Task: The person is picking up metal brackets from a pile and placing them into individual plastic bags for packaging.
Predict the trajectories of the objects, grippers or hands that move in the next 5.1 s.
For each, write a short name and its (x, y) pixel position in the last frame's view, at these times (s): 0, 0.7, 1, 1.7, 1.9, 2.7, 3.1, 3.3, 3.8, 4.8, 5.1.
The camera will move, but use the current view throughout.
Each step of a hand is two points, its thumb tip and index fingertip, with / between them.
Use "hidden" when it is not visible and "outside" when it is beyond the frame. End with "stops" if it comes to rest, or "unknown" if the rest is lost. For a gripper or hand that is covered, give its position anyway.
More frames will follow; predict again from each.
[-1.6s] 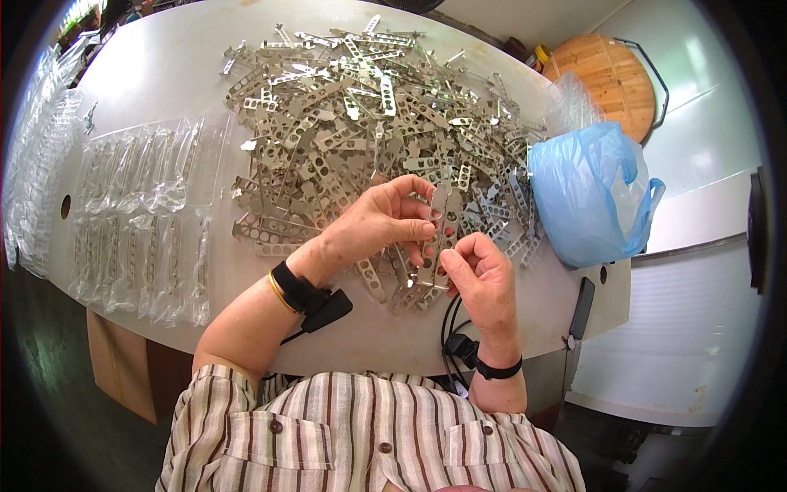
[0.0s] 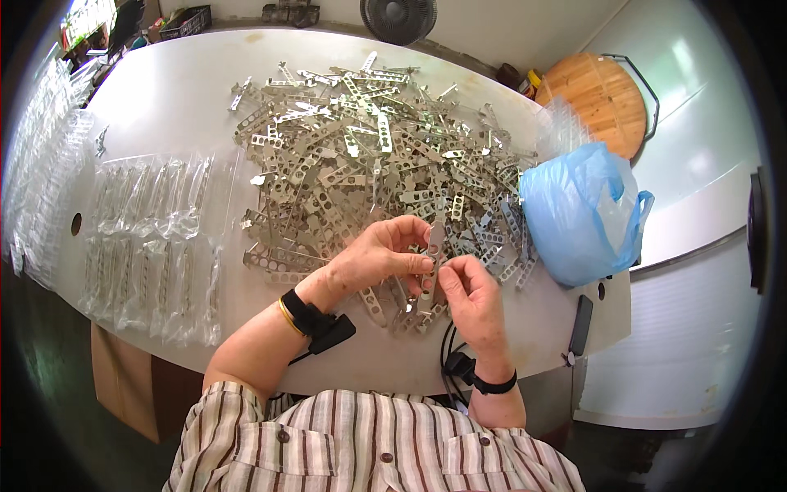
perforated metal bracket: (434, 271) (444, 266) (453, 267) (441, 272) (442, 272) (454, 271) (452, 269) (448, 271) (437, 272) stops
left hand: (432, 263)/(434, 241) (430, 244)/(430, 236) (433, 241)/(434, 238) (431, 242)/(432, 242) (432, 245)/(432, 242) (424, 247)/(408, 243) (431, 246)/(423, 241) (430, 244)/(420, 236) (433, 243)/(430, 233) stops
right hand: (440, 272)/(442, 278) (451, 269)/(452, 272) (460, 266)/(461, 268) (444, 275)/(445, 276) (444, 276)/(444, 276) (461, 266)/(460, 273) (458, 264)/(456, 269) (454, 266)/(451, 270) (441, 270)/(440, 275) stops

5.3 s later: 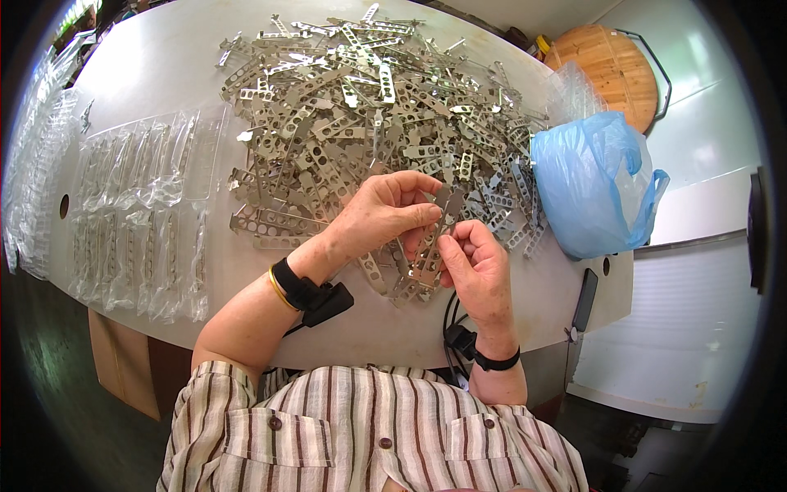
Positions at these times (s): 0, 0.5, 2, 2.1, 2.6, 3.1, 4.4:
right hand: (443, 238)/(446, 243) (440, 242)/(442, 242) (444, 239)/(447, 230) (444, 239)/(448, 229) (452, 236)/(457, 223) stops

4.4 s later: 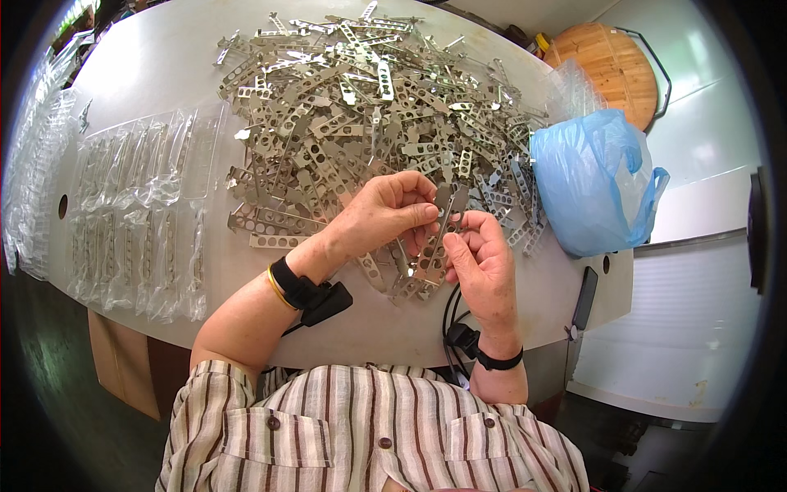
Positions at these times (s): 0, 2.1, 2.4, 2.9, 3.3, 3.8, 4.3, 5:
perforated metal bracket: (430, 236) (432, 236) (430, 238) (430, 243) (431, 250) (431, 256) (439, 259) (449, 193)
perforated metal bracket: (445, 236) hidden (440, 238) (434, 243) (433, 250) (436, 257) (443, 261) (452, 195)
left hand: (438, 208)/(437, 205) (438, 208)/(438, 202) (437, 210)/(438, 203) (441, 216)/(439, 215) (446, 221)/(444, 221) (448, 232)/(448, 234) (457, 244)/(455, 241) (429, 213)/(430, 193)

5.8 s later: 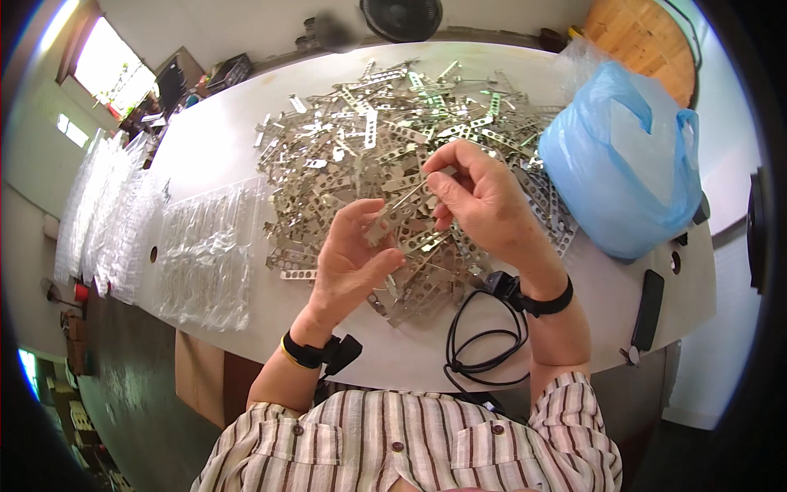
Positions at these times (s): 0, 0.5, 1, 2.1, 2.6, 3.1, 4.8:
perforated metal bracket: (406, 199) (398, 211) (389, 231) (385, 242) (384, 254) (395, 230) (381, 280)
perforated metal bracket: (408, 202) (400, 212) (390, 232) (386, 243) (385, 256) (395, 230) (381, 280)
left hand: (398, 252)/(382, 201) (379, 248)/(373, 223) (366, 250)/(350, 220) (362, 257)/(363, 243) (374, 261)/(376, 252) (388, 251)/(386, 247) (391, 233)/(398, 242)
right hand: (433, 177)/(433, 177) (428, 190)/(432, 187) (428, 227)/(429, 209) (425, 237)/(426, 223) (421, 242)/(426, 232) (426, 218)/(432, 204) (630, 138)/(644, 124)

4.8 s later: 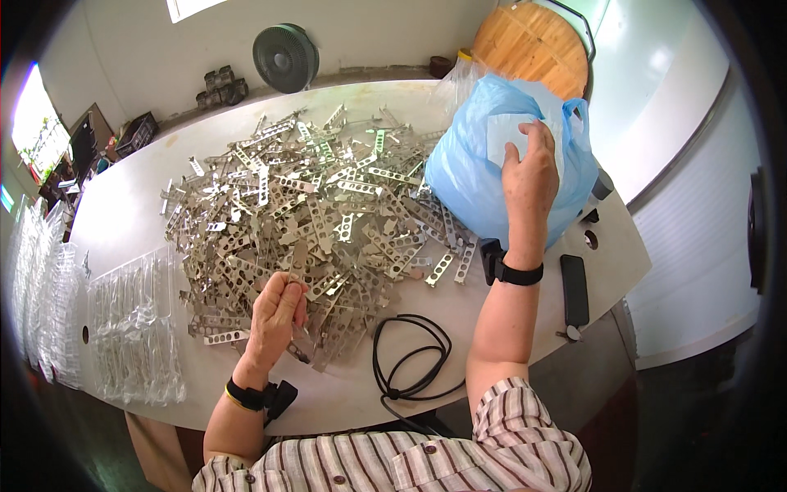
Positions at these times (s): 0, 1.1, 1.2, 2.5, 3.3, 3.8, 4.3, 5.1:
perforated metal bracket: (296, 330) hidden hidden (277, 292) (266, 291) (265, 276) stops
perforated metal bracket: (296, 330) hidden hidden (277, 292) (266, 291) (265, 276) stops
small clear plastic bag: (519, 138) (523, 138) (523, 138) (321, 252) (314, 249) (319, 254) (318, 265) (316, 250)
right hand: (515, 144)/(527, 127) (518, 154)/(525, 157) (515, 157)/(522, 160) (369, 198)/(368, 207) (364, 201)/(370, 210) (367, 190)/(373, 201) (347, 243)/(356, 232) (345, 212)/(357, 217)

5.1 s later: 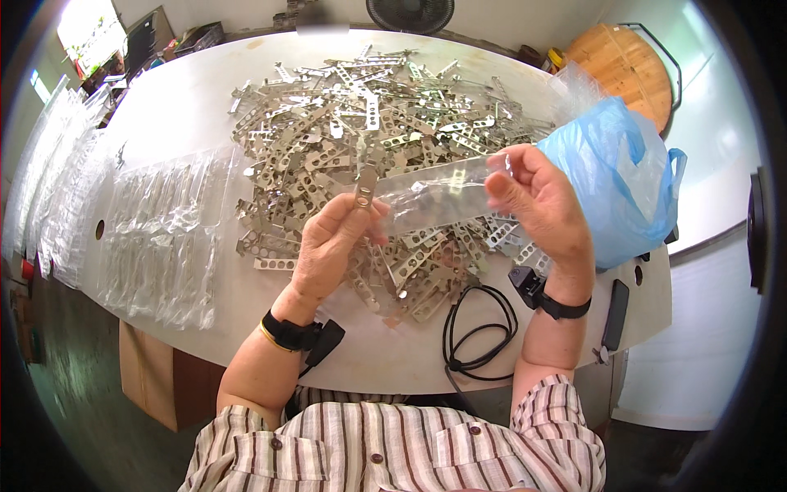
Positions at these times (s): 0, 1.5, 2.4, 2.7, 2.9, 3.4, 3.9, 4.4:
perforated metal bracket: (363, 207) (366, 227) (368, 215) (371, 216) (366, 209) (391, 229) (400, 243) (392, 236)
perforated metal bracket: (363, 207) (366, 227) (368, 215) (371, 216) (366, 209) (391, 229) (400, 243) (392, 236)
small clear plastic bag: (439, 196) (402, 236) (399, 221) (412, 203) (454, 161) (486, 151) (478, 151) (457, 160)
left hand: (363, 210)/(377, 217) (358, 223)/(373, 231) (365, 222)/(380, 229) (369, 218)/(385, 225) (362, 213)/(378, 223) (385, 234)/(398, 247) (397, 246)/(404, 264) (391, 241)/(408, 228)
right hand: (491, 168)/(495, 176) (419, 263)/(427, 262) (430, 206)/(450, 212) (419, 209)/(419, 209) (468, 160)/(470, 171) (507, 138)/(508, 156) (495, 146)/(499, 161) (469, 163)/(476, 172)

